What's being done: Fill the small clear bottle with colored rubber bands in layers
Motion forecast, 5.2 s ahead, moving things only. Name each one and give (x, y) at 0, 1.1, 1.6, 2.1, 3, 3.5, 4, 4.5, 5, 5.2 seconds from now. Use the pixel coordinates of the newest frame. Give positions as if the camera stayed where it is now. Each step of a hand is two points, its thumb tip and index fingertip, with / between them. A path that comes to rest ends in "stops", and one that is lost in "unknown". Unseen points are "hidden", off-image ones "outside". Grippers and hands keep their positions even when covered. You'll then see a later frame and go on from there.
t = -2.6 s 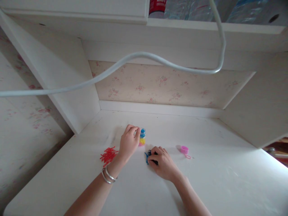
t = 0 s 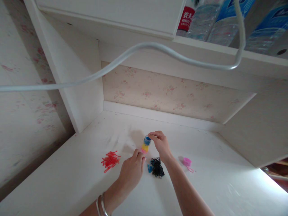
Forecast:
left hand: (144, 158)/(144, 159) (145, 132)/(145, 133) (147, 135)/(147, 136) (143, 135)/(144, 136) (139, 156)/(139, 158) (140, 161)/(140, 163) (139, 162)/(139, 166) (139, 163)/(138, 167) (141, 167)/(141, 170) (141, 164)/(142, 167)
right hand: (149, 134)/(148, 136) (153, 170)/(151, 172) (154, 166)/(151, 170) (161, 160)/(158, 161) (146, 167)/(146, 170) (155, 147)/(152, 148) (150, 136)/(146, 136) (152, 132)/(149, 133) (161, 154)/(160, 155) (163, 160)/(160, 162)

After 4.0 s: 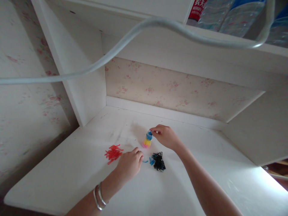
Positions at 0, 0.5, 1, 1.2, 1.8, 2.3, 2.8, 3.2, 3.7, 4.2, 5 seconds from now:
blue rubber band: (145, 161) (145, 161) (146, 162) (148, 159) (154, 131) hidden hidden hidden hidden hidden hidden
blue rubber band: hidden hidden hidden hidden hidden hidden (156, 136) (151, 130) hidden hidden hidden
blue rubber band: hidden hidden hidden hidden hidden hidden hidden hidden hidden (147, 147) (153, 131)
left hand: (142, 156)/(141, 160) (142, 157)/(141, 161) (143, 161)/(143, 164) (144, 159)/(144, 161) (152, 130)/(151, 131) (149, 129)/(150, 130) (150, 162)/(151, 159) (150, 164)/(150, 164) (149, 159)/(149, 161) (145, 146)/(145, 148) (152, 129)/(152, 131)
right hand: (154, 132)/(149, 132) (156, 128)/(153, 129) (164, 149)/(162, 150) (165, 155)/(162, 157) (156, 156)/(154, 158) (156, 155)/(153, 156) (159, 137)/(157, 135) (152, 130)/(150, 130) (163, 143)/(160, 142) (153, 162)/(150, 163) (158, 156)/(154, 158)

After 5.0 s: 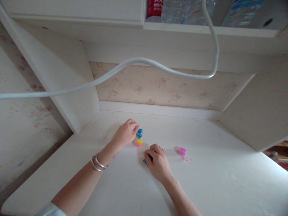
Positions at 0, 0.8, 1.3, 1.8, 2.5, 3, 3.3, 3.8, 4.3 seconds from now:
blue rubber band: hidden hidden hidden (144, 161) (139, 154) (138, 129) hidden hidden hidden
left hand: (138, 127)/(139, 129) (144, 165)/(143, 165) (144, 164)/(143, 165) (142, 161)/(143, 164) (136, 154)/(138, 155) (136, 129)/(137, 130) (135, 128)/(137, 130) (126, 147)/(129, 150) (125, 148)/(128, 151)
right hand: (147, 153)/(144, 155) (140, 129)/(138, 129) (139, 128)/(138, 128) (152, 143)/(151, 144) (147, 162)/(145, 164) (146, 156)/(143, 158) (149, 151)/(145, 151) (140, 128)/(139, 128) (142, 126)/(141, 130)

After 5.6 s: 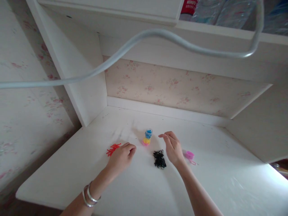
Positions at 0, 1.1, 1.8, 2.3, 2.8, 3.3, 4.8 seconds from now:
red rubber band: hidden hidden (122, 138) (151, 128) hidden hidden hidden
left hand: (134, 149)/(136, 152) (111, 148)/(113, 149) (121, 138)/(122, 138) (149, 129)/(150, 129) (150, 130)/(151, 128) (124, 145)/(126, 143) (109, 161)/(111, 159)
right hand: (165, 135)/(158, 136) (166, 150)/(160, 155) (164, 151)/(159, 157) (164, 152)/(158, 158) (164, 154)/(158, 158) (145, 161)/(142, 166) (150, 129)/(150, 131)

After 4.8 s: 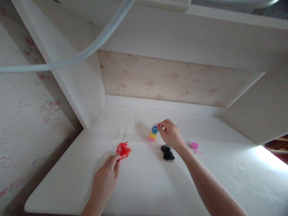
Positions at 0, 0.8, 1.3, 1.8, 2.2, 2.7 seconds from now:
small clear bottle: (153, 133) (155, 133) (152, 139) stops
red rubber band: (156, 125) (156, 127) (154, 132) stops
left hand: (120, 161)/(121, 159) (151, 132)/(152, 133) (155, 129)/(155, 130) (146, 148)/(147, 150) (148, 165)/(149, 168) (153, 177)/(149, 184)
right hand: (158, 125)/(157, 127) (153, 136)/(155, 129) (151, 141)/(152, 135) (151, 144)/(152, 135) (154, 152)/(151, 150) (127, 156)/(131, 156)

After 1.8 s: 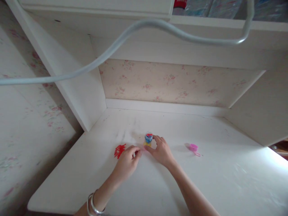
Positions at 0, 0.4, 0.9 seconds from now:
left hand: (141, 150)/(143, 152) (143, 167)/(145, 170) (148, 179)/(145, 186)
right hand: (147, 146)/(149, 137) (147, 154)/(145, 152) (124, 158)/(128, 158)

